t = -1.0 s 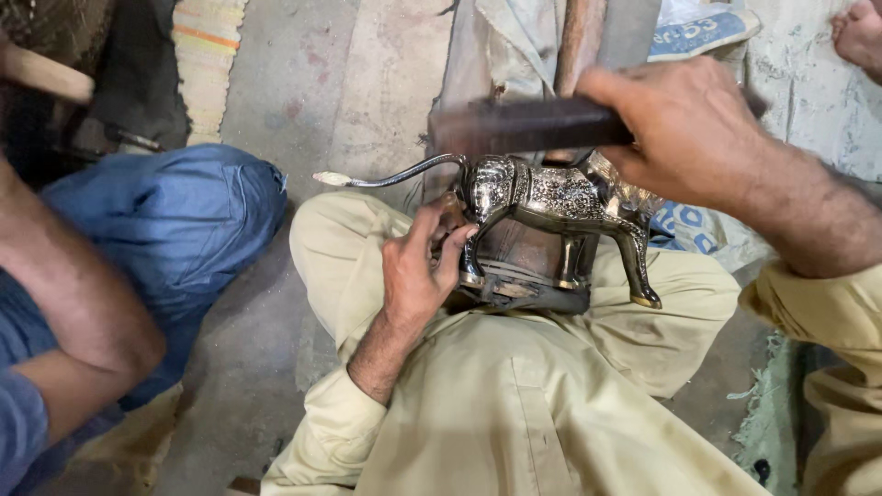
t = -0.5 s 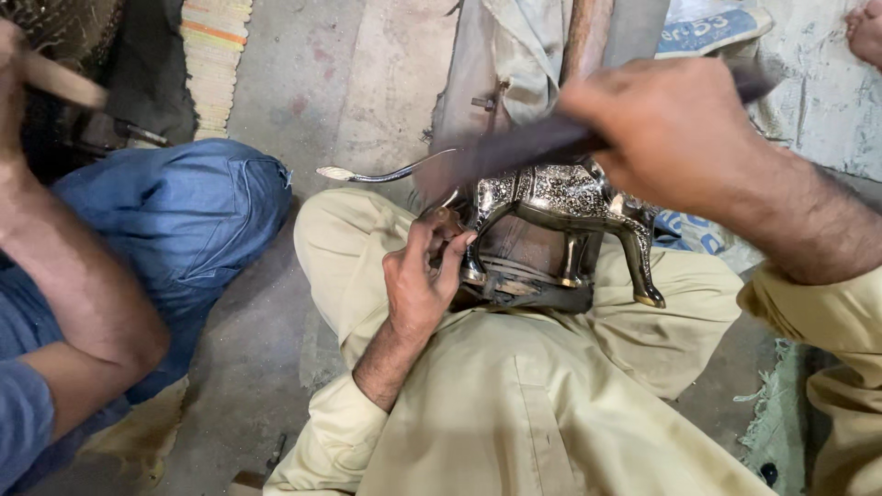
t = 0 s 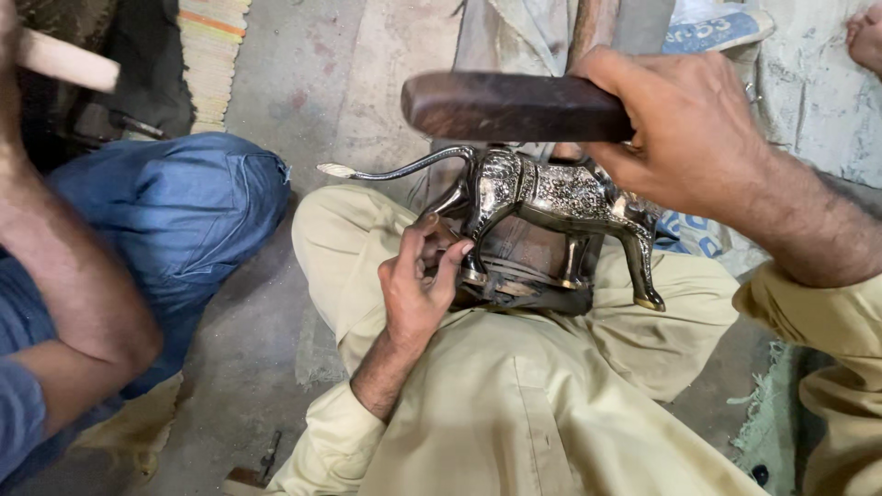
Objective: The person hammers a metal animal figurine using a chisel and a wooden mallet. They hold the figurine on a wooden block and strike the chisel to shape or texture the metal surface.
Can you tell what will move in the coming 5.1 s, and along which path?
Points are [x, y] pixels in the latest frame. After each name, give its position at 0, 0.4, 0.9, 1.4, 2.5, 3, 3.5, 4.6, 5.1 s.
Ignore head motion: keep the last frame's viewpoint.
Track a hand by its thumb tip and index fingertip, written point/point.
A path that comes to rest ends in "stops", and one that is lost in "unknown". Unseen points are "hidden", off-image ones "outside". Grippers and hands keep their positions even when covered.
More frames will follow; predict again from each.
dark wooden mallet bar: [572, 109] [601, 151] [632, 217] [562, 115] [545, 65] [627, 51] [620, 70] [629, 70] [627, 100]
small rusty chisel: [440, 230] [404, 221] [440, 183] [441, 190] [443, 192] [428, 195] [449, 195] [454, 190] [459, 197]
left hand: [461, 244]/[435, 219] [431, 233]/[411, 218] [464, 205]/[449, 176] [467, 207]/[447, 185] [468, 206]/[445, 186] [456, 203]/[436, 186] [471, 209]/[444, 180] [476, 202]/[449, 185] [477, 213]/[457, 184]
right hand: [583, 137]/[583, 96] [607, 177]/[588, 142] [613, 256]/[616, 226] [548, 132]/[551, 83] [555, 88]/[532, 54] [591, 66]/[553, 63] [597, 85]/[549, 70] [620, 84]/[576, 66] [610, 133]/[610, 95]

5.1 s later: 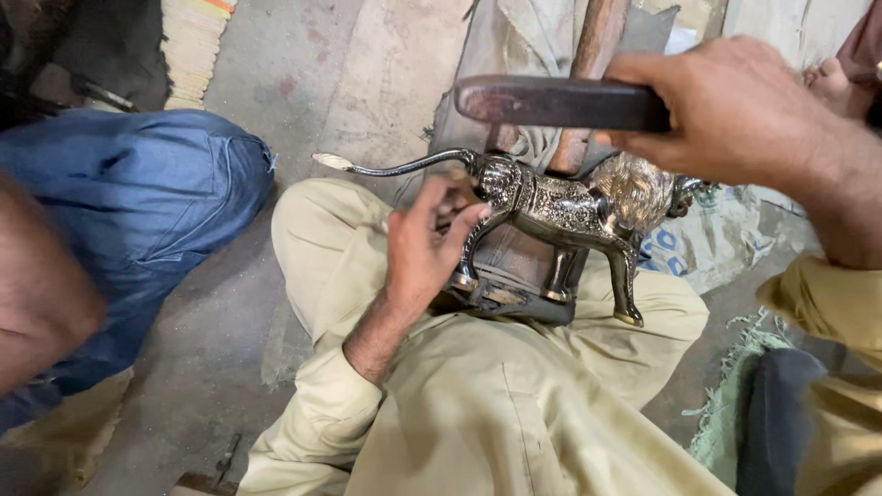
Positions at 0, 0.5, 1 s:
dark wooden mallet bar: [641, 107] [667, 123] [642, 119]
right hand: [621, 138]/[624, 101] [648, 144]/[640, 116] [639, 144]/[640, 112]

